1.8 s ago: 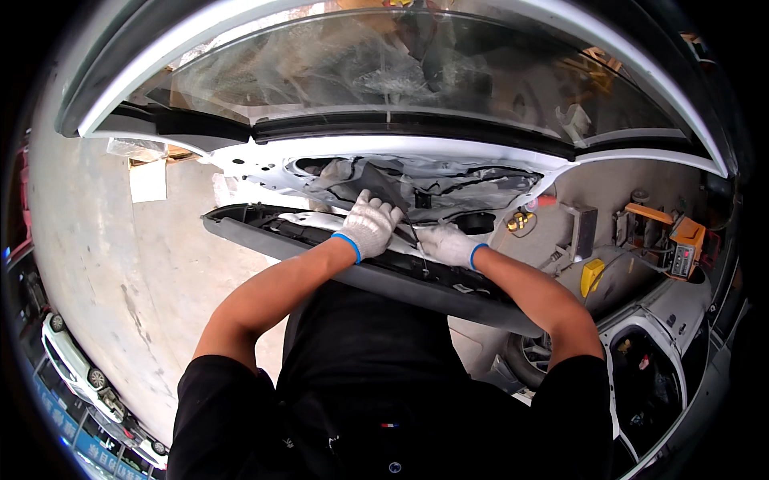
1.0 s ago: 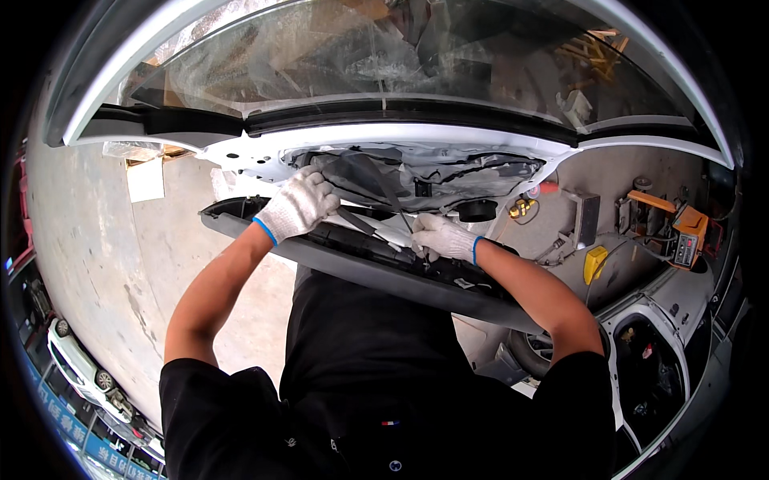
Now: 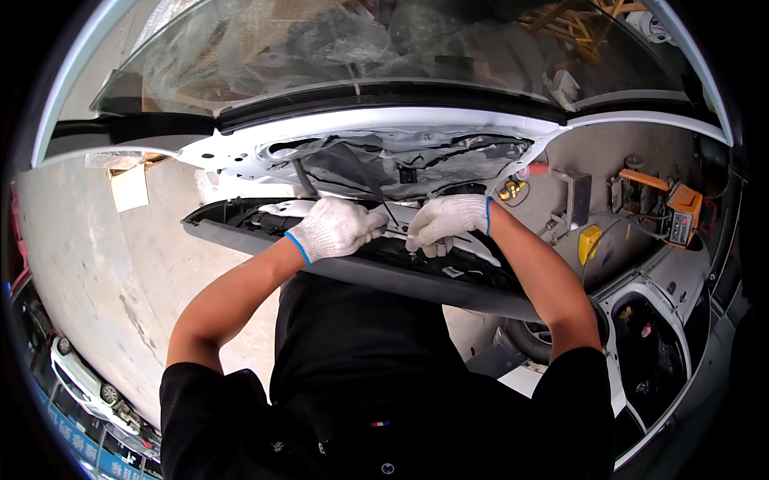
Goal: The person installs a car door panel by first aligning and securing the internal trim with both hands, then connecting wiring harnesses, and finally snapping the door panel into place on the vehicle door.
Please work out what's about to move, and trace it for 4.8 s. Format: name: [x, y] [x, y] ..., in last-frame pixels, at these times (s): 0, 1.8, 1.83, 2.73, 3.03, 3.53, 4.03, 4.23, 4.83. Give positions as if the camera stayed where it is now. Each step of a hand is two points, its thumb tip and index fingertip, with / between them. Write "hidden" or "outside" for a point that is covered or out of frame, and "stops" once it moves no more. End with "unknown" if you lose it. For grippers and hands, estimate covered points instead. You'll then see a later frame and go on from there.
black and red door trim panel: [367, 256] [375, 267] [375, 267] [372, 267] stops
sleeved door cable with white tip: [310, 192] [316, 177] [316, 177] [320, 177] [319, 180] [319, 182] [332, 177] [340, 181] [336, 189]
left hand: [371, 235]/[378, 224] [350, 229]/[353, 227] [350, 229]/[353, 226] [353, 231]/[355, 229] [349, 227]/[348, 225] [353, 224]/[360, 218] [366, 231]/[368, 219] [385, 250]/[378, 233] [377, 256]/[376, 247]
right hand: [417, 244]/[417, 252] [418, 268]/[418, 271] [418, 269]/[418, 271] [411, 269]/[420, 271] [414, 269]/[419, 271] [411, 266]/[419, 271] [407, 270]/[422, 271] [407, 270]/[423, 271] [414, 268]/[417, 273]

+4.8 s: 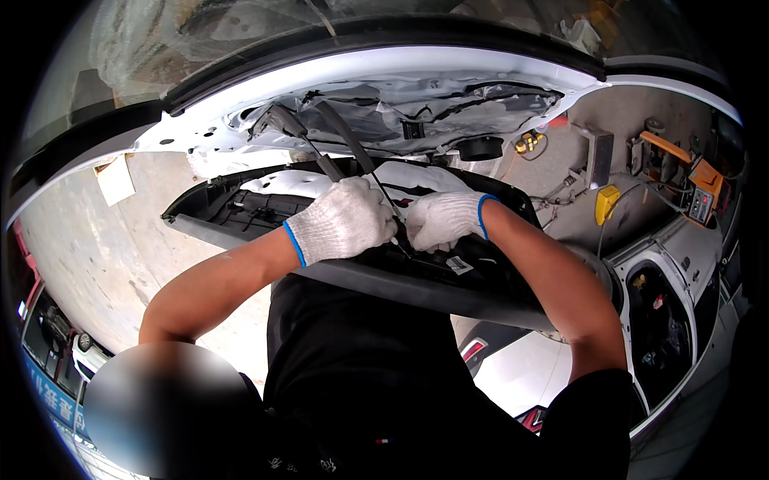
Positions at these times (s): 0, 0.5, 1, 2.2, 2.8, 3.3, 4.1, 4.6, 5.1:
black and red door trim panel: [370, 252] [370, 253] [368, 254] [370, 253] [373, 256] [371, 256] [377, 248] [376, 245] [386, 229]
long foam-sleeved door cable: [357, 150] [355, 147] [353, 147] [359, 154] [359, 155] [356, 154] [359, 148] [340, 144] [345, 133]
sleeved door cable with white tip: [320, 156] [334, 145] [328, 146] [305, 176] [300, 177] [297, 184] [295, 185] [292, 159] [292, 159]
left hand: [376, 234]/[374, 223] [386, 222]/[390, 220] [376, 220]/[381, 218] [372, 245]/[376, 241] [361, 239]/[383, 240] [358, 244]/[375, 243] [370, 236]/[382, 235] [373, 216]/[374, 214] [389, 203]/[396, 199]
right hand: [422, 246]/[425, 249] [421, 249]/[429, 249] [421, 249]/[428, 251] [425, 246]/[431, 248] [423, 244]/[425, 248] [408, 246]/[421, 248] [419, 213]/[428, 219] [413, 222]/[414, 226] [403, 274]/[437, 238]

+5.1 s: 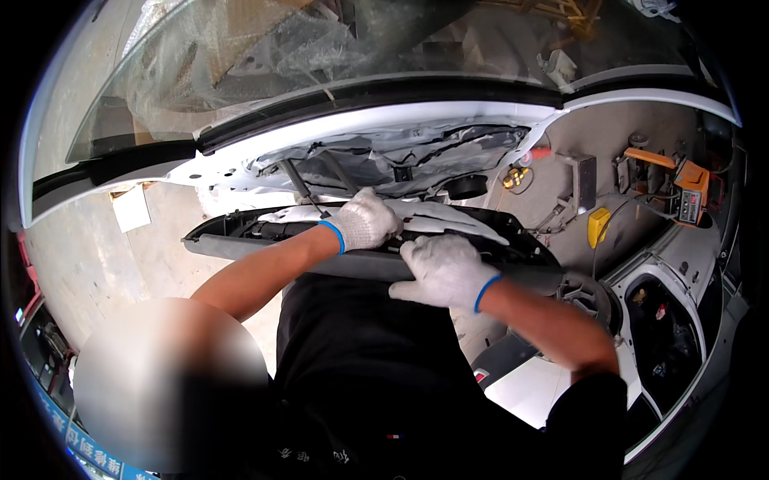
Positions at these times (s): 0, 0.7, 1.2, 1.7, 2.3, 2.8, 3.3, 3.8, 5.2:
black and red door trim panel: [379, 254] [364, 244] [361, 237] [363, 247] [360, 243] [371, 266] [387, 213] [387, 219] [382, 174]
left hand: [383, 236]/[389, 233] [397, 229]/[403, 229] [389, 231]/[402, 232] [390, 224]/[402, 230] [389, 232]/[399, 233] [387, 239]/[395, 241] [364, 215]/[361, 189] [356, 250]/[345, 205] [395, 178]/[374, 148]
right hand: [394, 290]/[422, 261] [398, 290]/[433, 267] [434, 265]/[430, 243] [418, 298]/[427, 295] [414, 285]/[429, 282] [413, 281]/[425, 279] [432, 241]/[441, 227] [442, 276]/[451, 264] [448, 201]/[450, 200]

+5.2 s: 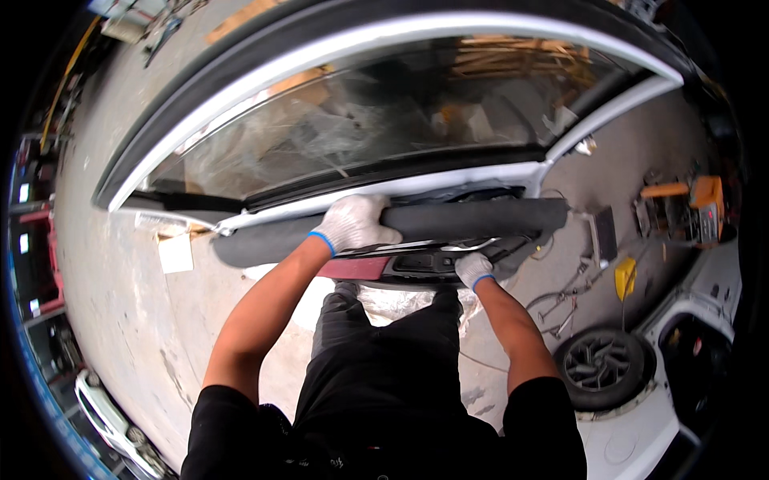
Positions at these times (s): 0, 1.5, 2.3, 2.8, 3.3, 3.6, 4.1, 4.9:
black and red door trim panel: [396, 242] [386, 236] stops
left hand: [395, 238]/[381, 216] [236, 248]/[250, 237] [240, 254]/[257, 237] [243, 251]/[252, 238] [249, 250]/[255, 240] [246, 250]/[257, 240] [254, 248]/[259, 239] [252, 246]/[258, 236]
right hand: [463, 267]/[466, 267] [491, 258]/[491, 247] [495, 264]/[496, 250] [498, 265]/[499, 251] [496, 269]/[496, 256] [497, 269]/[496, 256] [495, 267]/[494, 253] [497, 259]/[495, 247]

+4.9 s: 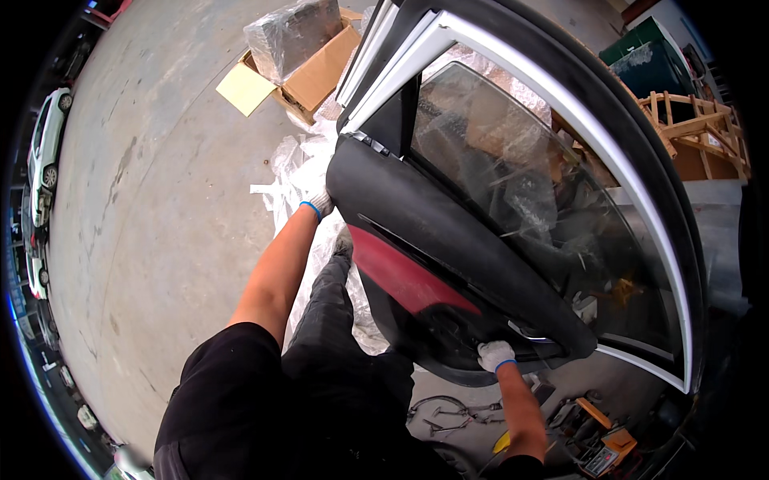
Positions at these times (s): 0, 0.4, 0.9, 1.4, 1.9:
left hand: [330, 166]/[340, 163] [332, 164]/[341, 161] [331, 157]/[345, 153] [337, 147]/[350, 146] [332, 161]/[339, 158]
right hand: [479, 359]/[485, 351] [481, 349]/[489, 344] [500, 319]/[494, 315] [523, 324]/[508, 319] [526, 333]/[512, 325]

